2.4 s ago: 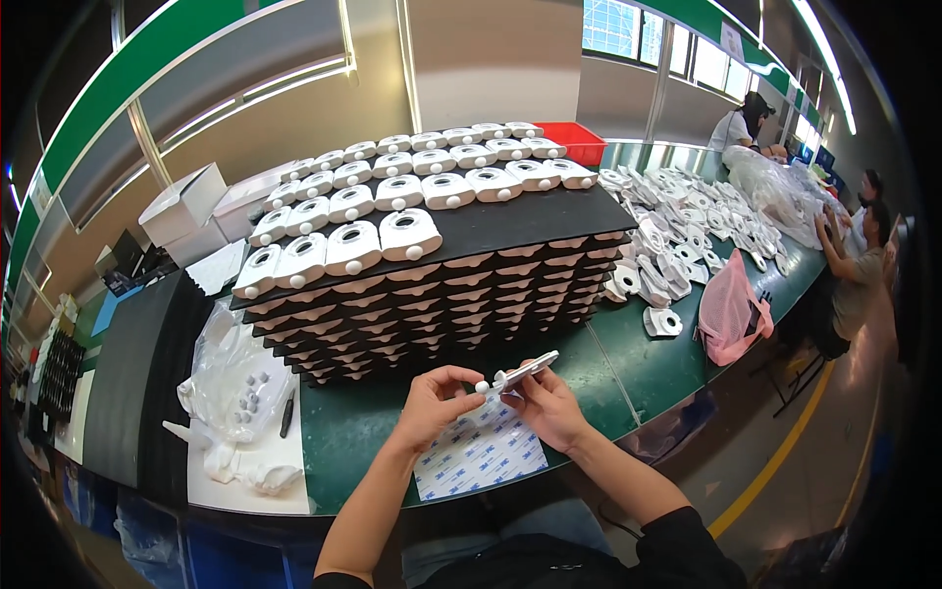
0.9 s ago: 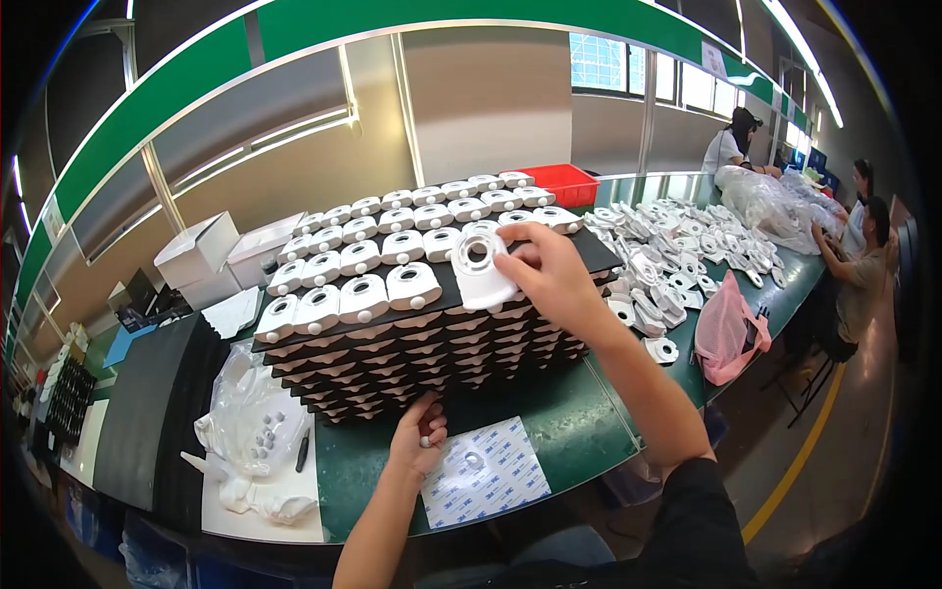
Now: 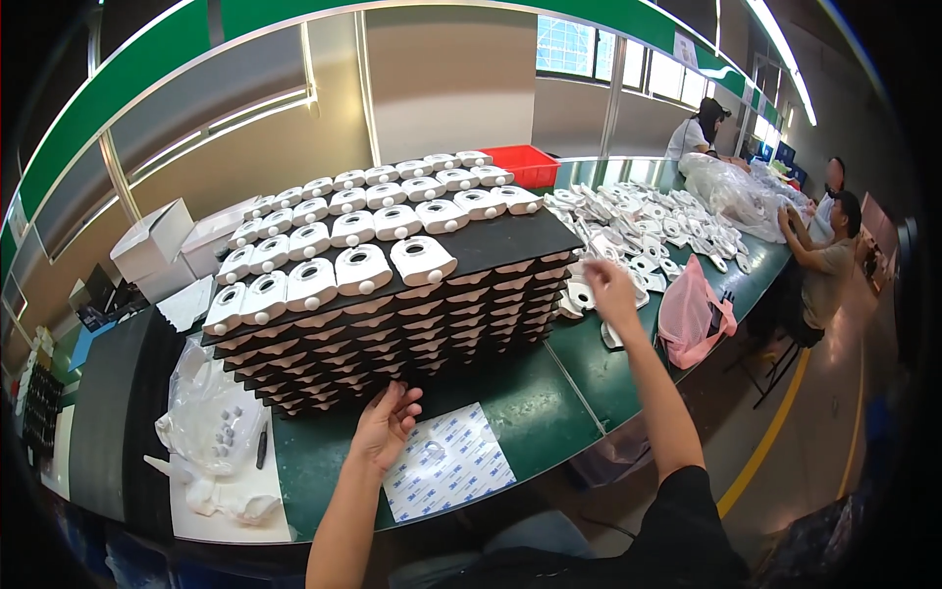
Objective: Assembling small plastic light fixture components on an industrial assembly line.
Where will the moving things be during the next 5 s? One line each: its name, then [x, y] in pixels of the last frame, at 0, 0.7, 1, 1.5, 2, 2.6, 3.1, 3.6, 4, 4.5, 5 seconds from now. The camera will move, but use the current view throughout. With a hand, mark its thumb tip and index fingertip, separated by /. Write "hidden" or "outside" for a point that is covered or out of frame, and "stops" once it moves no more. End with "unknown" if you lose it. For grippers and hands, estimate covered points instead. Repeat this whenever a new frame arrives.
white plastic fixture housing: [612, 336] [590, 384] [495, 409] [438, 438] [433, 454] [483, 394] [476, 398] [471, 385] [479, 250] [467, 245] [467, 245]
small white round knob: hidden [411, 390] [407, 385] [414, 388] [416, 388] [445, 411] [449, 417] [473, 341] [496, 265] [481, 261] [481, 261]
left hand: [395, 384]/[407, 387] [410, 397]/[408, 385] [404, 390]/[408, 386] [412, 397]/[410, 386] [413, 399]/[415, 383] [451, 426]/[443, 407] [456, 433]/[450, 414] [459, 441]/[452, 400] [434, 402]/[437, 388] [433, 400]/[437, 388] [318, 415]/[314, 403]
right hand: [590, 275]/[590, 267] [597, 391]/[609, 363] [524, 408]/[521, 399] [463, 442]/[459, 432] [461, 448]/[454, 439] [489, 400]/[479, 392] [484, 403]/[477, 397] [494, 382]/[489, 363] [491, 230]/[487, 236] [532, 207]/[531, 197] [599, 362]/[608, 348]

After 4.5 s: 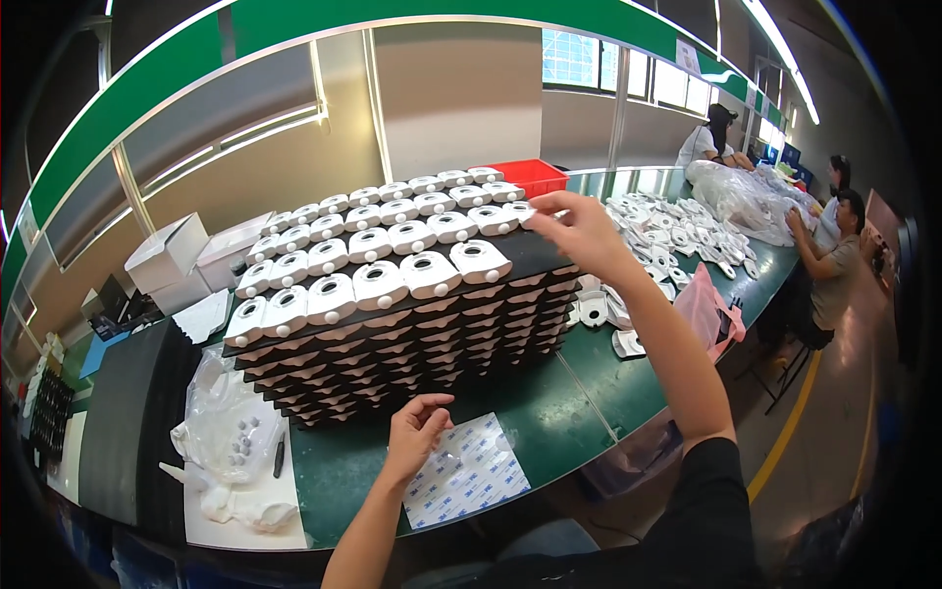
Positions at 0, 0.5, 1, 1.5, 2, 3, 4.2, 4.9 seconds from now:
white plastic fixture housing: [629, 343] [616, 351] [577, 382] [553, 392] [460, 445] [486, 421] [508, 368] [554, 240]
small white round knob: hidden hidden hidden [229, 411] [399, 413] [440, 414] hidden hidden
small white round knob: hidden hidden hidden hidden [399, 438] hidden [433, 435] [419, 422]
left hand: [447, 410]/[451, 399] [335, 424]/[332, 413] [243, 423]/[235, 410] [236, 410]/[236, 409] [400, 414]/[417, 412] [446, 426]/[443, 408] [466, 447]/[458, 408] [421, 420]/[421, 395]
right hand: [541, 223]/[540, 212] [609, 372]/[617, 358] [594, 391]/[599, 382] [577, 392]/[576, 385] [481, 446]/[478, 438] [493, 423]/[487, 416] [532, 367]/[528, 351] [543, 224]/[541, 229]

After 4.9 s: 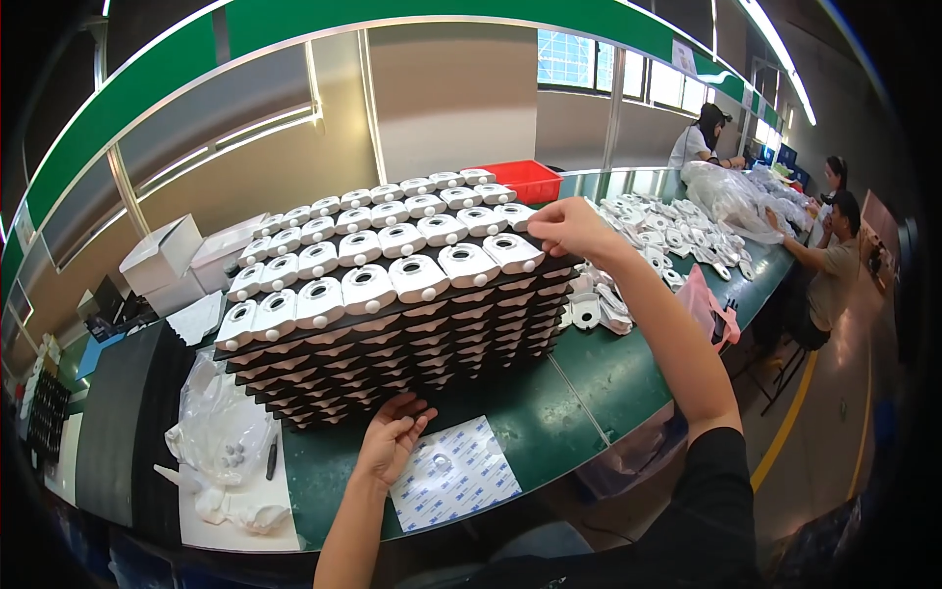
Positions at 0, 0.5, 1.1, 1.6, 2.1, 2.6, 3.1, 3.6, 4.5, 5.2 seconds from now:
white plastic fixture housing: [548, 241] [532, 246] [514, 251] stops
white plastic fixture housing: [586, 314] [585, 312] [526, 401] [448, 453] [445, 465] [490, 408] [487, 415] [467, 456] [553, 239] [555, 235]
small white round knob: [412, 423] [402, 414] [413, 401] [413, 404] [411, 401] [446, 424] [451, 428] [494, 371] [572, 252] [573, 252]
left hand: [415, 421]/[414, 396] [394, 400]/[411, 408] [413, 408]/[414, 403] [417, 413]/[415, 399] [412, 405]/[420, 398] [450, 432]/[448, 420] [452, 432]/[454, 429] [453, 476]/[449, 459] [378, 401]/[407, 412] [382, 406]/[408, 415]
right hand: [537, 225]/[535, 230] [595, 318]/[590, 313] [542, 407]/[541, 399] [469, 455]/[466, 445] [468, 460]/[462, 448] [493, 415]/[485, 409] [493, 418]/[486, 413] [476, 453]/[469, 449] [564, 238]/[562, 241] [523, 218]/[538, 193]

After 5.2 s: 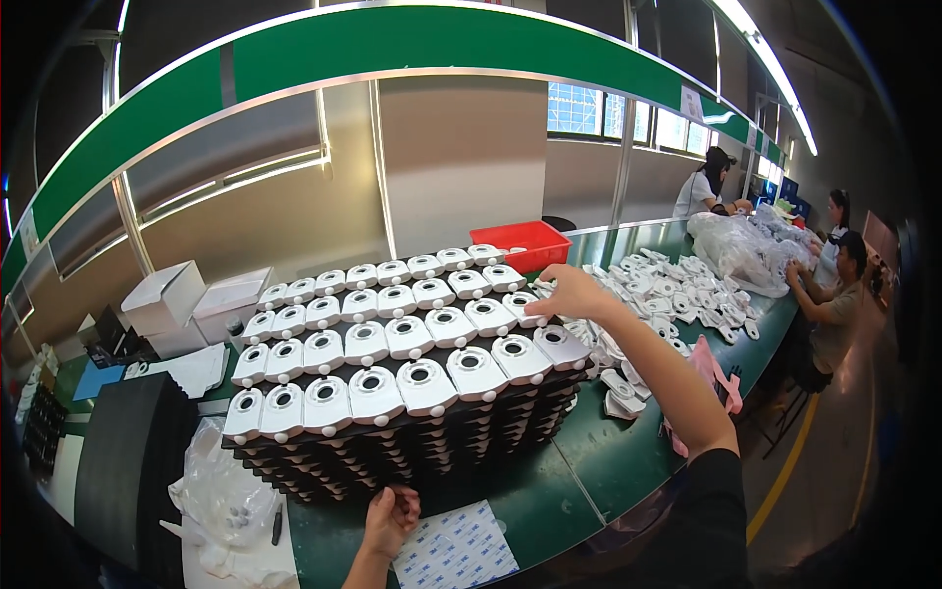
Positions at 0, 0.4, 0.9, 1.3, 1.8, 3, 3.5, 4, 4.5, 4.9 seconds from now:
white plastic fixture housing: [524, 308] [535, 277] [475, 377] [467, 421] [511, 444] [491, 298] [500, 303] [502, 301] [489, 299] [485, 316]
left hand: [384, 488]/[409, 495] [391, 490]/[412, 494] [460, 435]/[442, 395] [459, 421]/[468, 415] [504, 438]/[510, 435] [483, 328]/[482, 291] [477, 271]/[475, 272] [482, 273]/[473, 280] [461, 261]/[441, 239] [411, 273]/[393, 236]
right hand: [528, 309]/[544, 277] [548, 276]/[546, 284] [503, 381]/[493, 377] [489, 376]/[477, 373] [518, 400]/[523, 404] [520, 277]/[518, 281] [518, 287]/[508, 275] [514, 297]/[502, 279] [498, 295]/[498, 285] [490, 304]/[504, 303]

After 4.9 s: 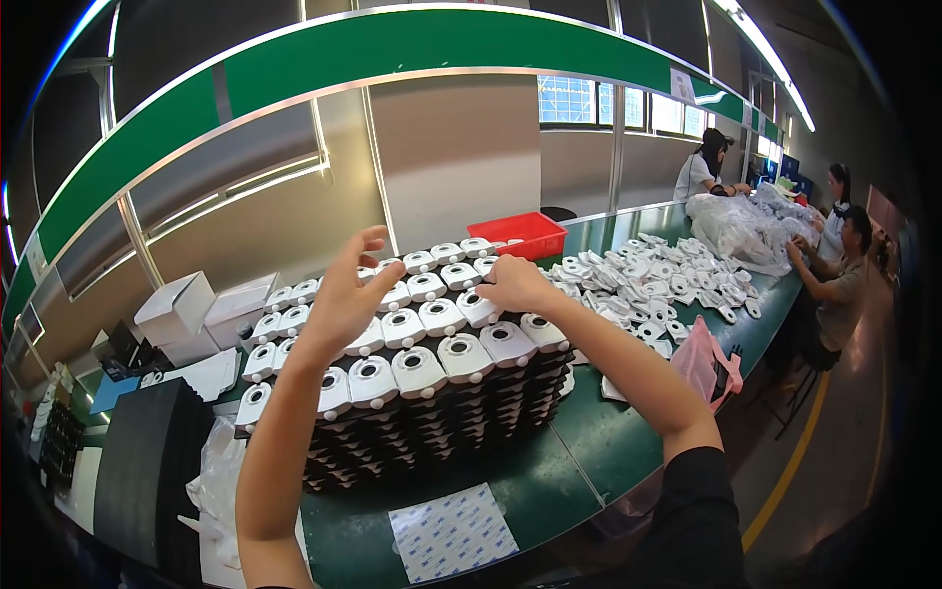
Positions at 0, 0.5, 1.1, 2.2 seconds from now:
white plastic fixture housing: [480, 305] [525, 291] stops
left hand: [400, 266]/[384, 234] [444, 312]/[440, 298] [486, 317]/[488, 302] [159, 482]/[131, 466]
right hand: [483, 293]/[498, 292] [528, 286]/[540, 284] [546, 290]/[543, 284] [582, 434]/[579, 428]

